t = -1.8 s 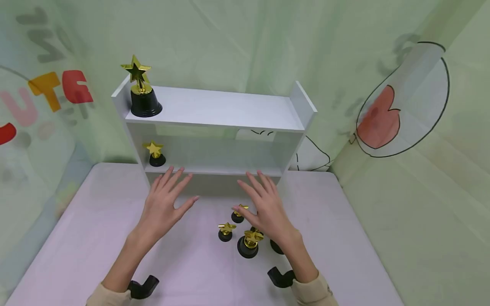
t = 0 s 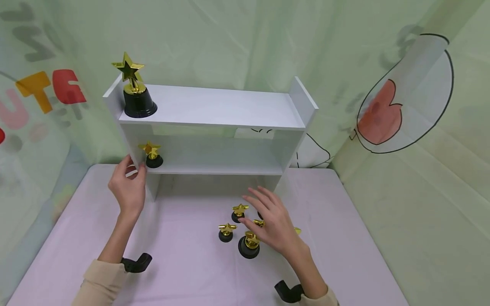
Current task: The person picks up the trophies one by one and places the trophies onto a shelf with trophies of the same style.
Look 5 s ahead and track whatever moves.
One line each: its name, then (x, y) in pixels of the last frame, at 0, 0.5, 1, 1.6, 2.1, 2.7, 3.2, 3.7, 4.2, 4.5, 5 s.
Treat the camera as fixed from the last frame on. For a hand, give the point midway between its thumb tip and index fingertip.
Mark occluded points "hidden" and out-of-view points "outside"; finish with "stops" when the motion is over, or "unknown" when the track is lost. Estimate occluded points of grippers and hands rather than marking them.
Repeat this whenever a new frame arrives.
large gold star trophy with black base: (281, 241) (281, 241) (281, 241) (281, 241) (281, 241) (284, 237) (284, 237) (286, 236) (284, 231) (284, 226) (275, 218)
right hand: (253, 208) (259, 212) (273, 217) (289, 222) (295, 228) (295, 238) (294, 238) (297, 236) (297, 231) (296, 227) (290, 218)

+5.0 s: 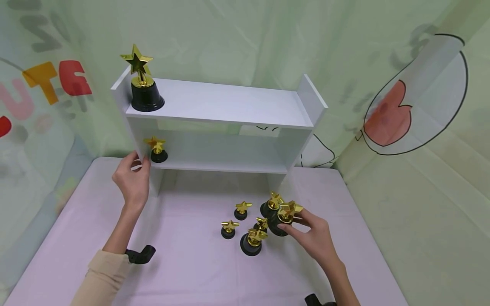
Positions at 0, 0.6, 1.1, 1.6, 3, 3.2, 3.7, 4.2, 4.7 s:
large gold star trophy with black base: (283, 218) (277, 206) (267, 199) (259, 189) (227, 153) (222, 145) (214, 127) (202, 102) (191, 87)
right hand: (294, 217) (288, 209) (279, 204) (271, 194) (240, 161) (235, 152) (226, 135) (213, 109) (202, 92)

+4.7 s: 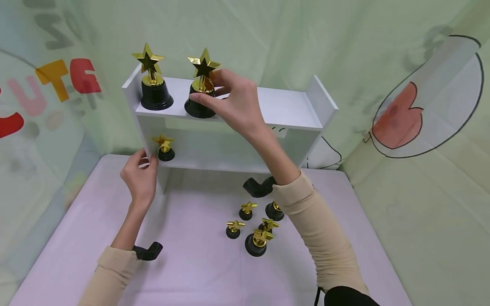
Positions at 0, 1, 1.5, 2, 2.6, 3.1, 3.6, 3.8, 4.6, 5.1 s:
large gold star trophy with black base: (202, 87) (192, 87) stops
right hand: (212, 91) (201, 88) (204, 89) (213, 96) (228, 105) (241, 130) (265, 155) (269, 159) (284, 177) (291, 187)

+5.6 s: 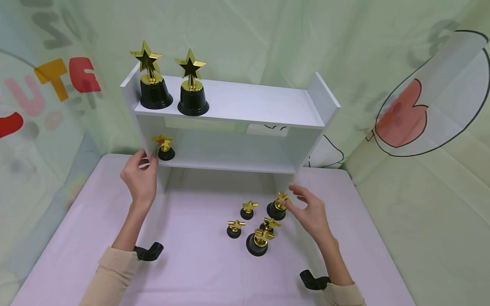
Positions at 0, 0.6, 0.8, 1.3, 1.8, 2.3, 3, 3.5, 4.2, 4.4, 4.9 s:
large gold star trophy with black base: (279, 206) (279, 205) (279, 205) (279, 205) (280, 205) (285, 204) (282, 200) (278, 193) (266, 189) (262, 187) (258, 182)
right hand: (297, 195) (293, 202) (291, 204) (290, 206) (292, 206) (296, 204) (295, 201) (290, 195) (280, 193) (277, 189) (274, 184)

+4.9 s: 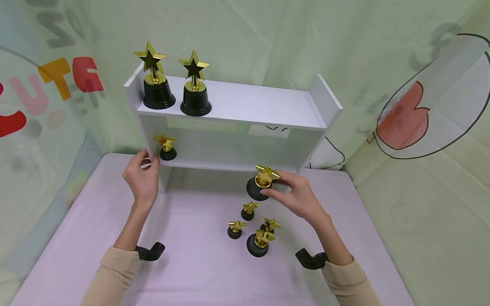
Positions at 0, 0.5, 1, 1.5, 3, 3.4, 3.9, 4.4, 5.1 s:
large gold star trophy with black base: (262, 183) (265, 174) (264, 164) (262, 152) (254, 109) (246, 95) (236, 89) stops
right hand: (275, 185) (278, 178) (278, 170) (276, 158) (267, 115) (258, 101) (247, 94) (245, 92) (249, 90)

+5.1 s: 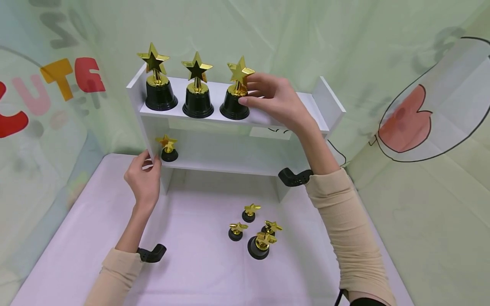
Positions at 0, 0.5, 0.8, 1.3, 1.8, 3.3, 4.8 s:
right hand: (252, 93) (263, 97) (268, 99) (277, 116) (278, 142) (284, 201) (281, 226)

